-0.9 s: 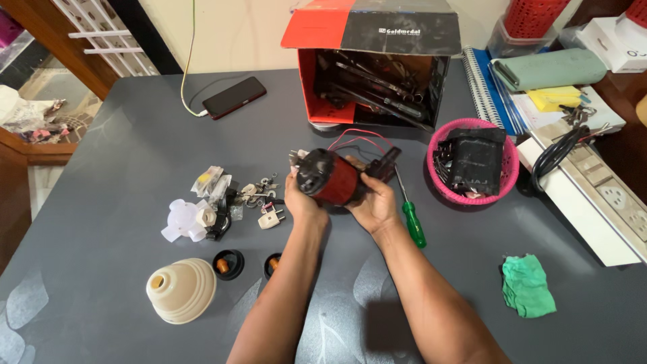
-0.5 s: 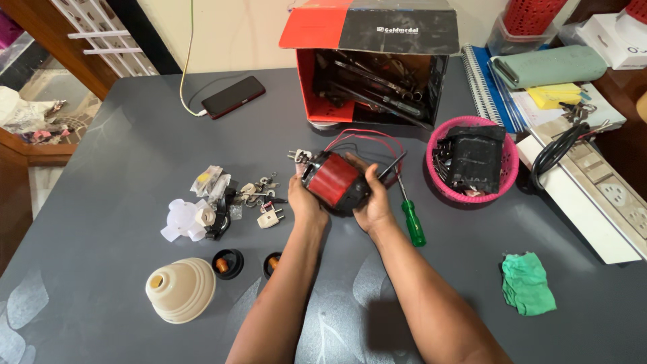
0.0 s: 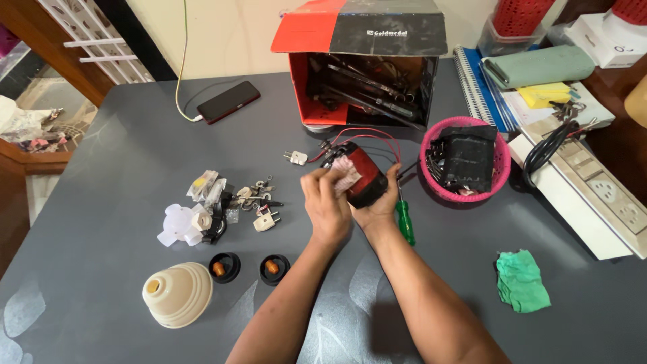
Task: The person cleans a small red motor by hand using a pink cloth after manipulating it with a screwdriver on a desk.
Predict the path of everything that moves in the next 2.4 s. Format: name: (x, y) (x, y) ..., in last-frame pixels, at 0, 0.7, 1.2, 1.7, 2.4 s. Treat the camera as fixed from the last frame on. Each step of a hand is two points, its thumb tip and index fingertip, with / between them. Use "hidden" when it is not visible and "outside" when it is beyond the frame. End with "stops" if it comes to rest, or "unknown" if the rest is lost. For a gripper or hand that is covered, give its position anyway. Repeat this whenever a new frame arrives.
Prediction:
small red and black motor: (358, 174) (355, 176) (354, 183) (351, 190) (345, 185)
pink cloth: (345, 173) (321, 157) (340, 165) (338, 165) (324, 158)
left hand: (333, 190)/(333, 173) (315, 175)/(312, 158) (338, 181)/(341, 163) (343, 182)/(344, 171) (323, 171)/(326, 156)
right hand: (401, 165)/(356, 155) (402, 166)/(356, 155) (391, 169)/(358, 165) (366, 171)/(348, 170) (377, 167)/(354, 167)

